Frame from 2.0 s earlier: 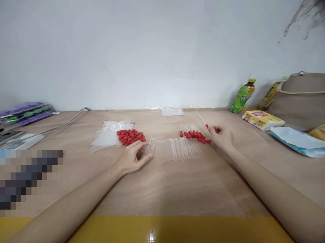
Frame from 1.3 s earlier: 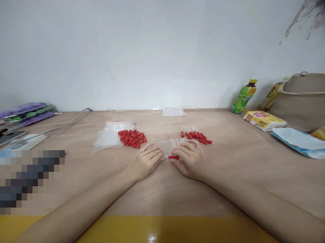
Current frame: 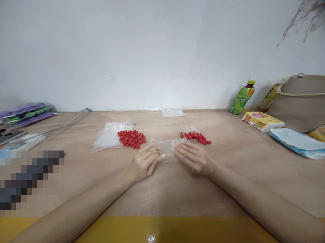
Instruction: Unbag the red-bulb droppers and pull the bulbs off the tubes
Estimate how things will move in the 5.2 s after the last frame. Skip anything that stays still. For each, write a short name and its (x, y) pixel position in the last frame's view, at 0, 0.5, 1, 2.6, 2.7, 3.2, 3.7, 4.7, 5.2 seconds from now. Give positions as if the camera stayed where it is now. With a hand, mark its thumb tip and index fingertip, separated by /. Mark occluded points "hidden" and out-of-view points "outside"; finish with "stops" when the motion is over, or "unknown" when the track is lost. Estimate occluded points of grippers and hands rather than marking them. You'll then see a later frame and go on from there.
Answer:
red rubber bulb: hidden (210, 132) (208, 138) hidden hidden (208, 139) stops
clear dropper tube: (165, 156) (146, 138) hidden hidden hidden hidden hidden hidden hidden
red rubber bulb: hidden hidden hidden (195, 129) (186, 137) (173, 155) hidden hidden (209, 130)
clear dropper tube: hidden hidden hidden (187, 121) (175, 131) (163, 154) (166, 158) (166, 159) (146, 137)
left hand: (157, 158)/(161, 158) (144, 141)/(147, 138) (150, 145)/(151, 143) (152, 148)/(154, 140) (154, 149)/(159, 139) (162, 154)/(164, 151) (164, 158)/(168, 153) (159, 159)/(164, 157) (141, 144)/(147, 136)
right hand: (183, 156)/(174, 153) (208, 131)/(210, 131) (207, 133)/(207, 137) (200, 130)/(199, 131) (190, 139)/(189, 139) (173, 159)/(170, 151) (172, 160)/(168, 156) (184, 159)/(175, 158) (209, 130)/(210, 130)

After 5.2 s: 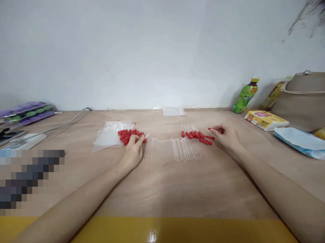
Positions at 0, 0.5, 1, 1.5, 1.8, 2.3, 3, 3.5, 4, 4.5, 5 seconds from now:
red rubber bulb: (210, 129) (208, 135) (208, 136) (209, 136) (209, 136) (209, 136) (209, 136) (209, 136) hidden hidden hidden
red rubber bulb: hidden hidden (200, 134) (200, 126) (176, 148) (171, 156) hidden hidden (211, 131) (207, 135) hidden
clear dropper tube: hidden hidden hidden (191, 119) (163, 147) (166, 156) (167, 159) (159, 147) (149, 138) hidden hidden
left hand: (142, 143)/(147, 135) (147, 145)/(150, 145) (151, 147)/(152, 144) (151, 147)/(154, 141) (157, 149)/(161, 139) (166, 158)/(168, 154) (166, 161)/(167, 160) (155, 150)/(158, 148) (148, 141)/(152, 139) (156, 148)/(155, 144) (156, 156)/(157, 145)
right hand: (211, 129)/(212, 129) (209, 132)/(208, 134) (195, 135)/(200, 133) (202, 129)/(202, 130) (181, 148)/(179, 147) (169, 160)/(167, 152) (176, 161)/(169, 159) (188, 151)/(181, 149) (210, 131)/(210, 131) (207, 133)/(207, 135) (203, 135)/(202, 134)

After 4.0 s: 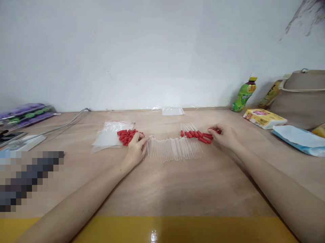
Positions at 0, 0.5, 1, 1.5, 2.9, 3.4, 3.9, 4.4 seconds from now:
red rubber bulb: hidden hidden hidden (199, 133) (173, 156) hidden hidden hidden
clear dropper tube: hidden hidden hidden (194, 127) (166, 155) (167, 156) stops
left hand: (147, 141)/(151, 139) (155, 148)/(154, 143) (156, 156)/(156, 145) (155, 157)/(156, 146) (164, 155)/(167, 151) (164, 157)/(167, 155) (163, 160)/(167, 158) (159, 160)/(164, 158)
right hand: (209, 130)/(209, 130) (206, 132)/(206, 134) (202, 134)/(201, 133) (202, 132)/(202, 134) (173, 154)/(168, 150) (172, 158)/(167, 154) (178, 159)/(170, 156) (184, 158)/(175, 156)

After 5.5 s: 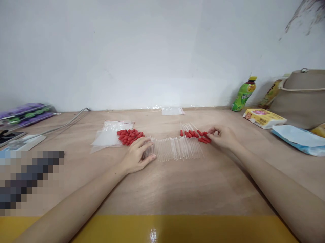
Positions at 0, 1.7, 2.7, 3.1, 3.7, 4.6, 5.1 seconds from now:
red rubber bulb: hidden (201, 125) hidden hidden hidden (207, 132) hidden
clear dropper tube: hidden (194, 116) (168, 157) (168, 158) (161, 150) hidden hidden
left hand: (154, 155)/(155, 144) (160, 156)/(155, 136) (165, 159)/(169, 156) (165, 160)/(168, 159) (155, 154)/(159, 152) (159, 154)/(160, 146) (160, 159)/(162, 146)
right hand: (208, 135)/(209, 134) (199, 131)/(199, 130) (173, 159)/(168, 157) (176, 160)/(171, 158) (189, 149)/(184, 148) (209, 132)/(207, 132) (206, 132)/(205, 133)

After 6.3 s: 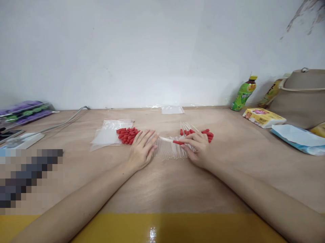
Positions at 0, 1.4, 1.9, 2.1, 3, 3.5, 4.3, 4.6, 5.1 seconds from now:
red rubber bulb: (179, 142) hidden hidden hidden (210, 126) (206, 128) hidden hidden hidden
clear dropper tube: (166, 139) (168, 159) (168, 160) (167, 159) (152, 140) hidden hidden hidden hidden
clear dropper tube: hidden hidden hidden hidden hidden hidden hidden (192, 127) (191, 119)
left hand: (155, 146)/(160, 136) (164, 161)/(166, 160) (162, 162)/(166, 161) (158, 160)/(163, 159) (149, 146)/(155, 143) (159, 155)/(159, 147) (159, 157)/(159, 145) (158, 156)/(159, 145) (158, 152)/(159, 139)
right hand: (183, 144)/(179, 141) (176, 159)/(171, 156) (181, 161)/(173, 158) (185, 158)/(177, 155) (212, 128)/(210, 127) (210, 129)/(209, 127) (199, 133)/(204, 135) (199, 132)/(203, 136) (200, 127)/(201, 131)

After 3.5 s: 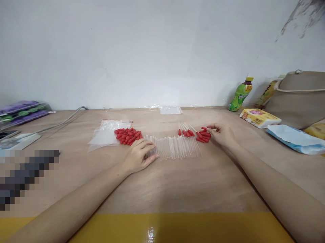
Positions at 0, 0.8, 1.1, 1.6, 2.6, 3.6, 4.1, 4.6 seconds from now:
red rubber bulb: hidden hidden (196, 133) (198, 127) (171, 157) (201, 133) (212, 124) (208, 129)
clear dropper tube: hidden hidden (191, 128) (189, 119) (166, 156) (157, 145) (152, 140) hidden
left hand: (157, 155)/(157, 147) (157, 157)/(158, 145) (157, 156)/(157, 145) (156, 153)/(157, 139) (162, 157)/(165, 154) (150, 149)/(153, 148) (149, 143)/(155, 140) (158, 153)/(158, 146)
right hand: (208, 129)/(207, 127) (197, 134)/(202, 136) (197, 132)/(201, 136) (198, 128)/(199, 132) (170, 157)/(169, 153) (190, 144)/(184, 140) (210, 124)/(212, 124) (206, 130)/(206, 129)

